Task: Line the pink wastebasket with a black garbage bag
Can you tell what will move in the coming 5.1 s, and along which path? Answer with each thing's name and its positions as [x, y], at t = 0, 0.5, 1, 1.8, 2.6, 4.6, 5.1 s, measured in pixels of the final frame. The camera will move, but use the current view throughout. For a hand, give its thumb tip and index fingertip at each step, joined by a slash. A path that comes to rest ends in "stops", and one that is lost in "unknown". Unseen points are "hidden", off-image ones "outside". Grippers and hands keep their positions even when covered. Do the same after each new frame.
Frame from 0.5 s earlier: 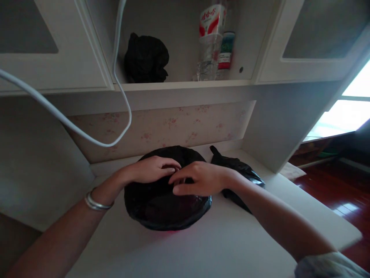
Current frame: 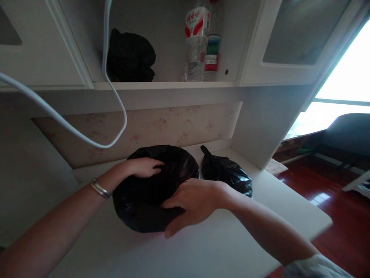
pink wastebasket: [158, 196] [155, 194] [157, 194] [156, 195] [164, 203] [157, 216] [151, 225]
open black garbage bag: [156, 188] [156, 186] [156, 186] [155, 187] [165, 196] [157, 206] [149, 216]
left hand: [162, 171]/[164, 167] [163, 230]/[165, 200] [157, 220]/[146, 222] [114, 175]/[114, 170] [128, 184]/[127, 169] [113, 233]/[131, 240] [167, 259]/[173, 246]
right hand: [164, 237]/[169, 217] [172, 209]/[169, 194] [177, 215]/[185, 197] [180, 157]/[178, 161] [154, 164]/[152, 165] [198, 267]/[170, 218] [190, 226]/[195, 225]

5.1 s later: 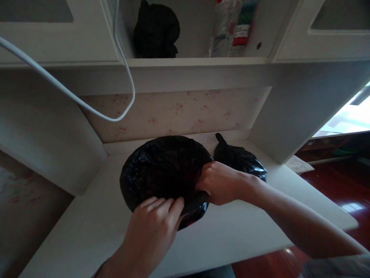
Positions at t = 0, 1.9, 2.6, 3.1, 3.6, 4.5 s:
pink wastebasket: [168, 188] [167, 197] [159, 199] [165, 199] stops
open black garbage bag: [166, 182] [166, 192] [158, 195] [164, 198] [163, 193] [163, 194]
left hand: [181, 213]/[186, 206] [141, 223]/[159, 230] [159, 238]/[155, 204] [143, 158]/[146, 146] [111, 193]/[124, 183] [153, 222]/[161, 231]

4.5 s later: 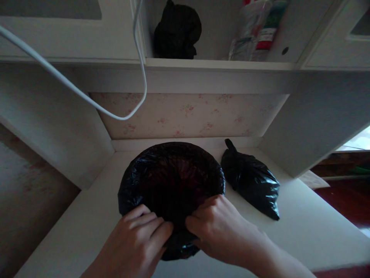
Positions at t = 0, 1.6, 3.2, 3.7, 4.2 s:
pink wastebasket: [172, 202] [170, 202] [164, 207] [164, 205] [169, 205]
open black garbage bag: [172, 199] [169, 200] [162, 203] [162, 202] [167, 203]
left hand: [161, 229]/[170, 240] [126, 165]/[129, 155] unknown
right hand: [192, 228]/[198, 232] [211, 153]/[207, 147] [212, 217]/[209, 204] [212, 224]/[224, 202] [211, 218]/[206, 216]

